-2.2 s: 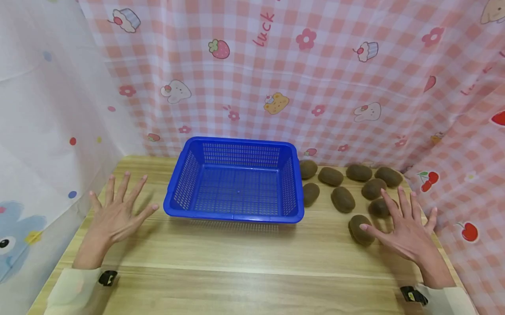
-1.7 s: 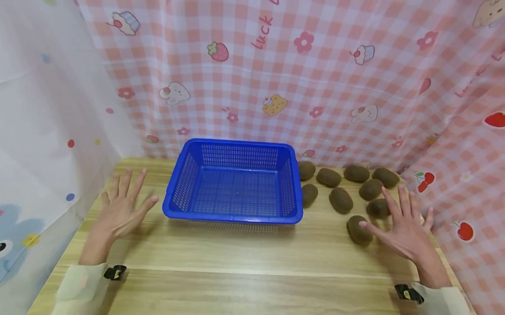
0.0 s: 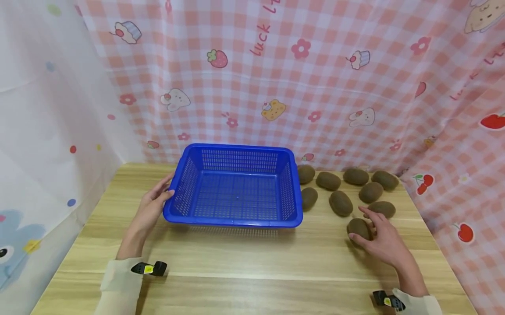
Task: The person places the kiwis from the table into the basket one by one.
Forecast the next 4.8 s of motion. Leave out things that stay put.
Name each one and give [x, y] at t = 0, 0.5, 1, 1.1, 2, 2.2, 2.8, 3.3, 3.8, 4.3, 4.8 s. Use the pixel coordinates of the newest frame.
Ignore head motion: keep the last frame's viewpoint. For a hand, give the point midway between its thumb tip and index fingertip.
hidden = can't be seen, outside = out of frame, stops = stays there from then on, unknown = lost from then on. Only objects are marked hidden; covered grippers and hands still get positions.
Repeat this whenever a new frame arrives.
brown kiwi: [359, 231] [359, 231] [355, 231] [353, 230] [349, 215] [345, 210] [330, 196] [316, 185] [302, 177] [287, 174] [275, 175]
right hand: [348, 218] [351, 225] [347, 224] [346, 223] [339, 209] [336, 205] [321, 192] [310, 182] [297, 174] [283, 172] [272, 174]

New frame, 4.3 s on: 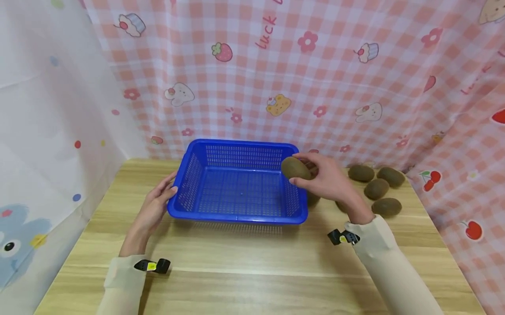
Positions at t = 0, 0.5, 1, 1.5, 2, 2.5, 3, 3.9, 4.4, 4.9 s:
brown kiwi: [295, 169] [283, 170] [258, 207] stops
right hand: [288, 169] [277, 170] [275, 174] [281, 171] [292, 168] [306, 166] [324, 163] [365, 169] [378, 179] [381, 192]

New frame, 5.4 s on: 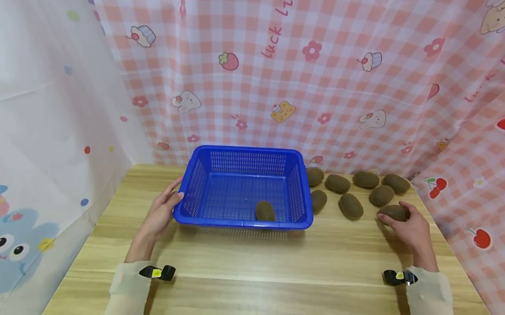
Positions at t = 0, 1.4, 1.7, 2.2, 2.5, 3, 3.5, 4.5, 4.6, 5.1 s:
brown kiwi: [393, 214] [387, 206] [379, 201] [364, 195] [353, 191] [336, 185] [323, 177] [296, 173] [293, 174] [277, 178]
right hand: [384, 205] [378, 198] [370, 194] [354, 188] [344, 186] [327, 180] [314, 173] [287, 171] [284, 172] [279, 175]

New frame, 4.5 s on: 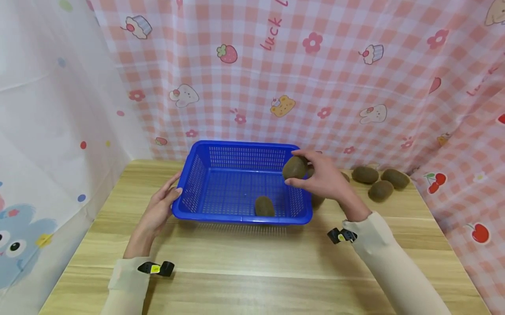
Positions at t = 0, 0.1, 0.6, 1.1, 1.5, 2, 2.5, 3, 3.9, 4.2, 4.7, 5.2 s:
brown kiwi: [295, 169] [292, 170] [276, 174] stops
brown kiwi: [347, 204] [347, 204] [347, 204] [347, 204] [347, 204] [347, 204] [347, 204] [347, 204] [349, 201] [349, 201] [350, 200] [348, 193]
right hand: [286, 167] [284, 168] [278, 171] [287, 163] [297, 161] [315, 162] [330, 169] [341, 178] [344, 193] [343, 195] [344, 193] [342, 188]

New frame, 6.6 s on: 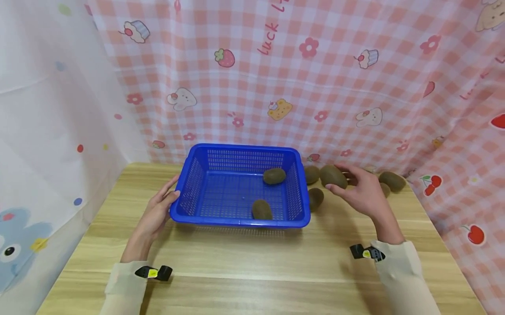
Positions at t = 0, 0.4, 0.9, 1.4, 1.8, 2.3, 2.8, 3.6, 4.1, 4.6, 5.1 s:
brown kiwi: [333, 177] [323, 174] [306, 172] [290, 174] [278, 195] stops
right hand: [326, 175] [316, 171] [299, 170] [285, 173] [287, 171] [296, 168] [304, 171] [320, 178] [314, 187] [309, 194] [309, 195]

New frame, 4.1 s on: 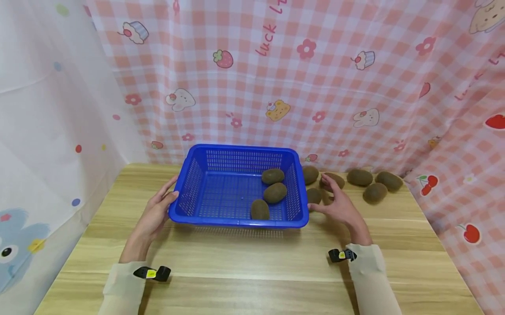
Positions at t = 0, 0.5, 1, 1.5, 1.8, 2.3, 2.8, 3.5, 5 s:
brown kiwi: [314, 198] [314, 198] [314, 198] [315, 197] [317, 195] [320, 190] [321, 186] [317, 178] [281, 165]
right hand: [312, 187] [308, 194] [308, 195] [309, 193] [311, 191] [315, 187] [316, 183] [313, 175] [274, 162]

